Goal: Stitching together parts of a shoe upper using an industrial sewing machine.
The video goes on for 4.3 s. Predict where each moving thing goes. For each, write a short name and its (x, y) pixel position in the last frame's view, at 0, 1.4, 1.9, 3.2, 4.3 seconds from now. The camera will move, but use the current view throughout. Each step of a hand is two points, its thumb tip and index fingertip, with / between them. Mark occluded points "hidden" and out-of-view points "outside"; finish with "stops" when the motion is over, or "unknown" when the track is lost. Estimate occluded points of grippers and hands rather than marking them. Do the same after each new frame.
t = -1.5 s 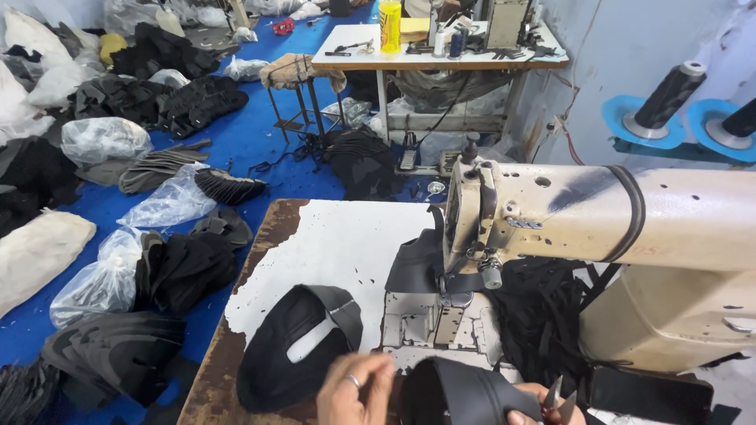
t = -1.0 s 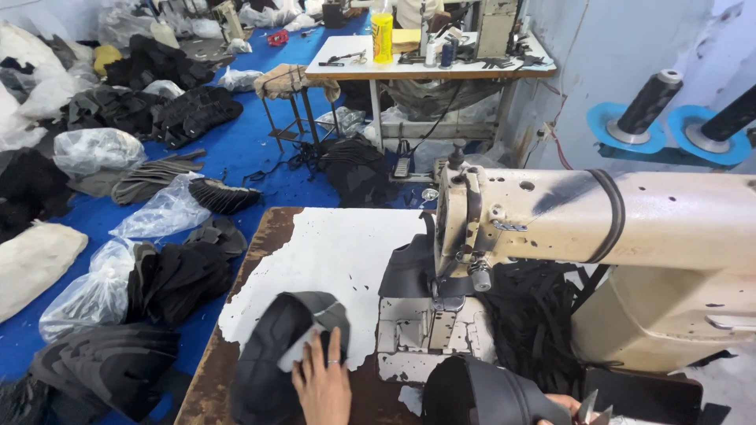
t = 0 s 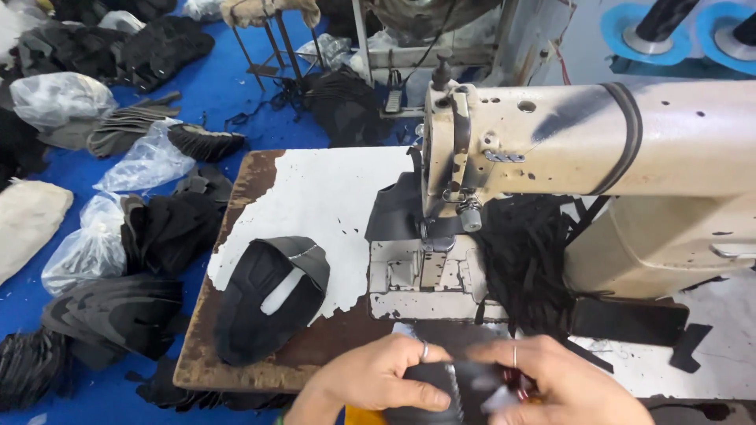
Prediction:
black shoe upper: (449, 392) (422, 267) (430, 252) stops
black shoe upper: (398, 213) (398, 213) (400, 196) hidden hidden
metal thread snips: (517, 384) hidden hidden (490, 226) hidden
left hand: (441, 407)/(456, 388) (405, 225)/(410, 223) (414, 170)/(405, 136) (388, 194)/(388, 180) (417, 300)/(410, 295)
right hand: (497, 384)/(474, 344) (448, 239)/(448, 233) (512, 241)/(516, 215) (500, 235)/(503, 233) (469, 350)/(461, 336)

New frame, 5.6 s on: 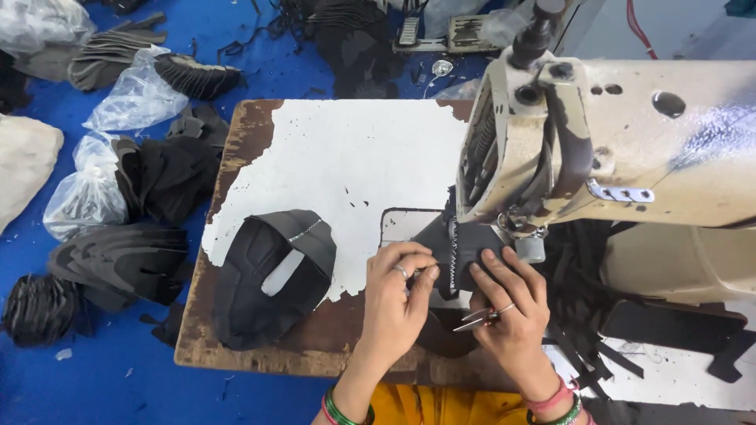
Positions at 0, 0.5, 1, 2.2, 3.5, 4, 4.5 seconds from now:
black shoe upper: (451, 266) (458, 264) (451, 267) (443, 272) (453, 259) (451, 248) (448, 282)
metal thread snips: (475, 319) (471, 315) (463, 314) (446, 310) (480, 322) (481, 319) (468, 307)
black fabric strip: (432, 281) (452, 267) (456, 275) (449, 276) (459, 277) (453, 294) hidden
left hand: (433, 270)/(433, 265) (448, 250)/(439, 248) (444, 250)/(419, 210) (447, 248)/(450, 209) (446, 297)/(458, 273) (444, 290)/(455, 280) (452, 259)/(458, 252)
right hand: (485, 290)/(475, 266) (482, 283)/(474, 264) (483, 303)/(463, 252) (470, 300)/(459, 249) (473, 271)/(472, 257) (482, 276)/(471, 261) (476, 283)/(481, 274)

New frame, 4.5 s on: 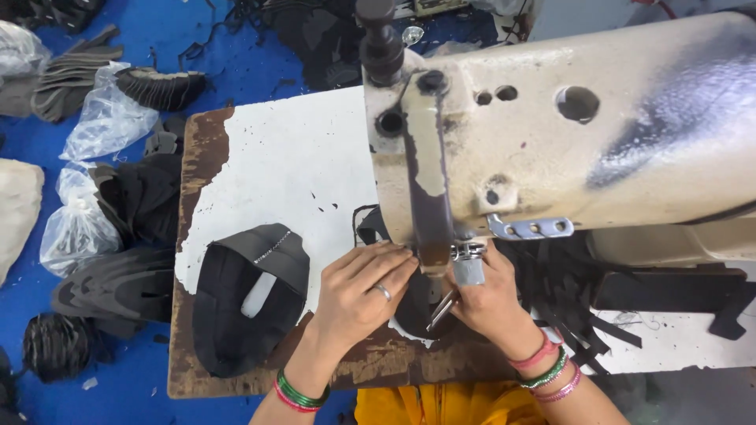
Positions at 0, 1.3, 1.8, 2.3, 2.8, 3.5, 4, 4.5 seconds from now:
black shoe upper: (413, 289) (395, 240) (404, 253) (399, 253) (400, 246) (374, 241) (389, 233) (387, 233)
metal thread snips: (441, 311) (479, 272) (454, 303) (426, 339) (423, 337) hidden hidden (425, 304)
left hand: (410, 268)/(413, 261) (396, 236)/(386, 222) (362, 257)/(378, 244) (396, 286)/(389, 265) (393, 278)/(393, 267) (396, 263)/(384, 262) (388, 261)/(387, 248) (391, 257)/(385, 257)
right hand: (448, 282)/(448, 274) (492, 262)/(487, 255) (482, 274)/(491, 243) (440, 299)/(420, 277) (440, 299)/(413, 274) (522, 198)/(521, 179) (532, 190)/(538, 167) (440, 261)/(422, 250)

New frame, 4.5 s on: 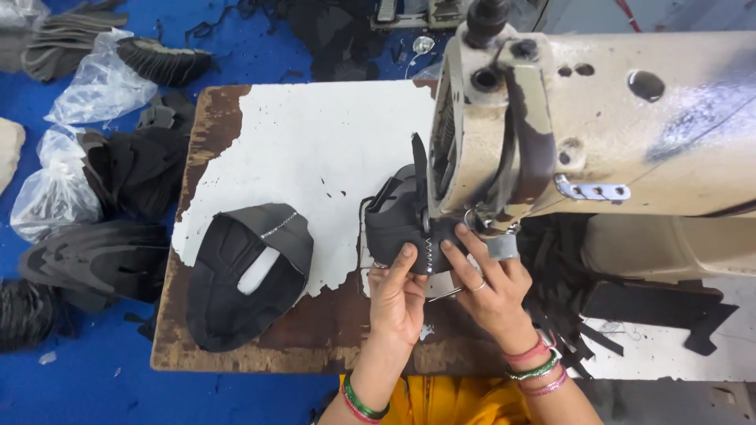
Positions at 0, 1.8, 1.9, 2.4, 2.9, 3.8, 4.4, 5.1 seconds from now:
black shoe upper: (408, 224) (403, 166) (403, 166) (403, 166) (403, 166) hidden hidden hidden
black shoe upper: (248, 276) (354, 417) outside (439, 267) (435, 252) (458, 249) stops
black fabric strip: (419, 165) (399, 127) (399, 127) (399, 127) (399, 127) hidden hidden hidden
left hand: (410, 248)/(403, 248) (353, 411)/(356, 376) (412, 422)/(414, 384) (419, 230)/(421, 229) (413, 213)/(417, 213) (457, 126)/(454, 87) (448, 68)/(443, 39) (414, 208)/(407, 191)
right hand: (459, 256)/(447, 242) outside/(416, 406) (484, 420)/(469, 347) (470, 238)/(473, 220) (473, 234)/(475, 217) (572, 205)/(561, 182) (519, 188)/(525, 152) (562, 183)/(564, 179)

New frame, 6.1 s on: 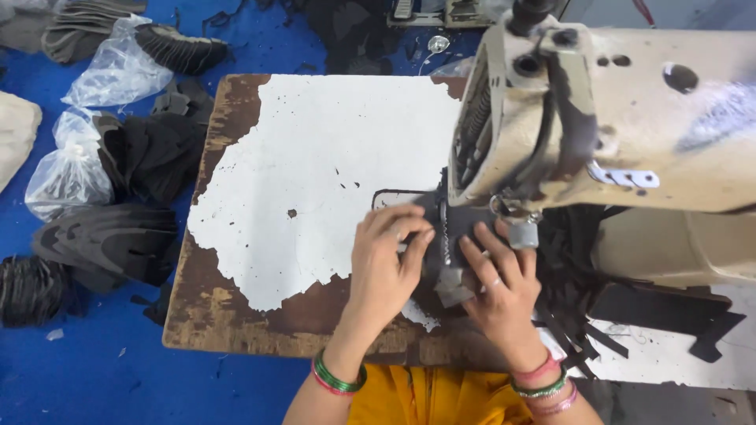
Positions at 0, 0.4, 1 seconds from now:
metal thread snips: (455, 293) (462, 295) (464, 308)
black fabric strip: (422, 254) (430, 236) (445, 254)

